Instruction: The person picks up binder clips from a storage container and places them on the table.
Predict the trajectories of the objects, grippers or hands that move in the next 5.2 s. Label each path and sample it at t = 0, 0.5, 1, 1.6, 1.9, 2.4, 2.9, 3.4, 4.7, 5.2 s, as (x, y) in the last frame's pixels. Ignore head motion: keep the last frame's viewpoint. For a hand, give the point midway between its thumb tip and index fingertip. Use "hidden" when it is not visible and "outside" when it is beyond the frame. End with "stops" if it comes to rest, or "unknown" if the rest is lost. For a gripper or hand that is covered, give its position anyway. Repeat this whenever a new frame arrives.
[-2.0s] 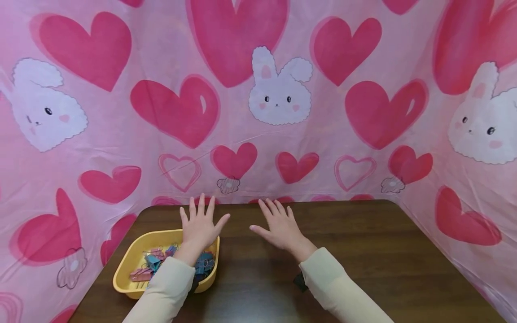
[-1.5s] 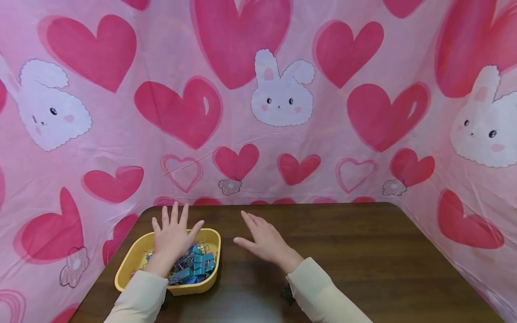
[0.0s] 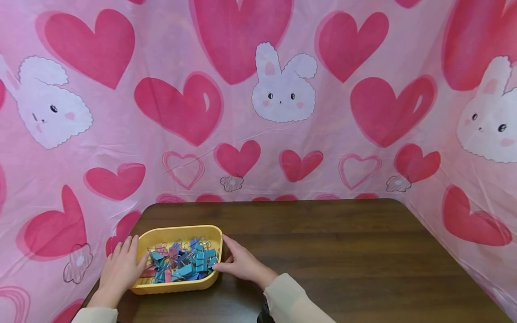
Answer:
yellow plastic tray of binder clips: (173, 260) (172, 259) (172, 259) (174, 258) (183, 257) (200, 256) (226, 251) (242, 250) (250, 250) (250, 250)
left hand: (137, 250) (133, 254) (124, 261) (126, 261) (134, 259) (155, 256) (183, 250) (201, 248) (210, 244) unknown
right hand: (216, 253) (214, 255) (214, 255) (214, 255) (223, 254) (241, 251) (266, 245) (283, 245) (290, 243) (285, 248)

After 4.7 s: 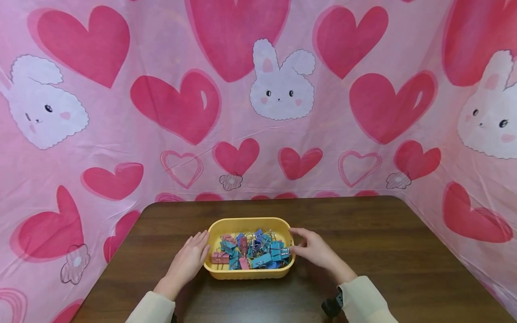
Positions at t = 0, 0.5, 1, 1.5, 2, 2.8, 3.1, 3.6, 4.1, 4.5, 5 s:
small teal binder clip: (276, 249) (276, 249) (274, 249) (275, 240) (291, 214) (297, 224) (299, 227) stops
right hand: (289, 242) (285, 246) (282, 252) (286, 239) (303, 211) (305, 218) (306, 222) (309, 221) (308, 210) (288, 210) (263, 239)

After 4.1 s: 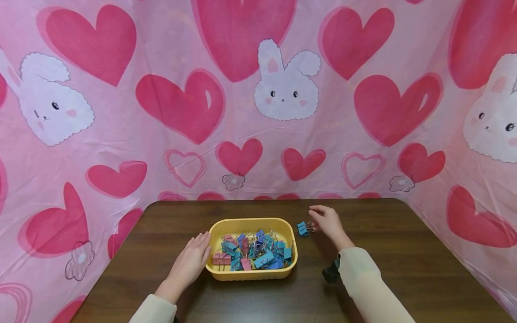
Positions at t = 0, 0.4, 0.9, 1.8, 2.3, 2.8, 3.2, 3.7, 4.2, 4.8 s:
large teal binder clip: (264, 259) (264, 259) (264, 259) (264, 259) (261, 261) (270, 248) (283, 226) (303, 212) (316, 213) (318, 225)
right hand: (311, 211) (291, 211) (266, 240) (262, 264) (264, 260) (273, 240) (291, 216) (313, 205) (327, 207) (330, 219)

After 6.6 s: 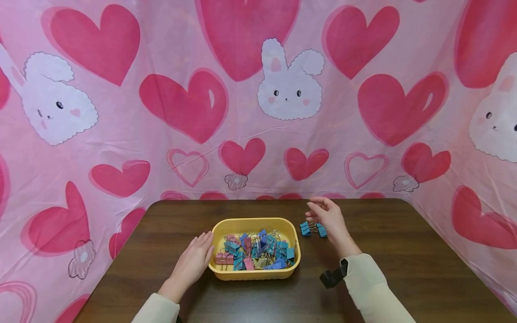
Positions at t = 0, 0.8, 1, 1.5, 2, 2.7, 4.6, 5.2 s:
pink binder clip: hidden hidden hidden hidden hidden hidden (324, 207) (339, 214)
right hand: (310, 203) (281, 222) (278, 226) (275, 230) (276, 237) (279, 237) (336, 198) (354, 206)

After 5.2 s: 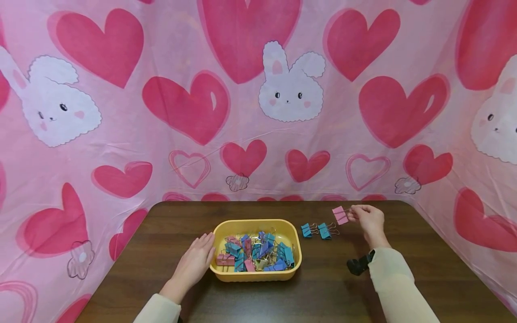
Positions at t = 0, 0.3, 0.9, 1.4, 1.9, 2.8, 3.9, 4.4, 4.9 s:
pink binder clip: (340, 215) (343, 221) (344, 229) stops
right hand: (355, 207) (358, 214) (358, 222) (358, 222) (360, 214) (312, 196) (267, 229) (262, 239) (263, 241)

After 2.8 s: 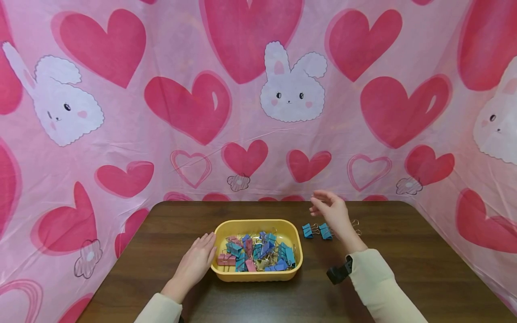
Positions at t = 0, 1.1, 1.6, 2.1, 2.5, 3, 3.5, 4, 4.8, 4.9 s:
blue binder clip: hidden hidden hidden (266, 252) (267, 252) (264, 253) (267, 243) (284, 226) (331, 203) (335, 203)
right hand: (313, 196) (268, 229) (263, 239) (264, 241) (265, 241) (267, 240) (273, 231) (293, 215) (344, 195) (349, 195)

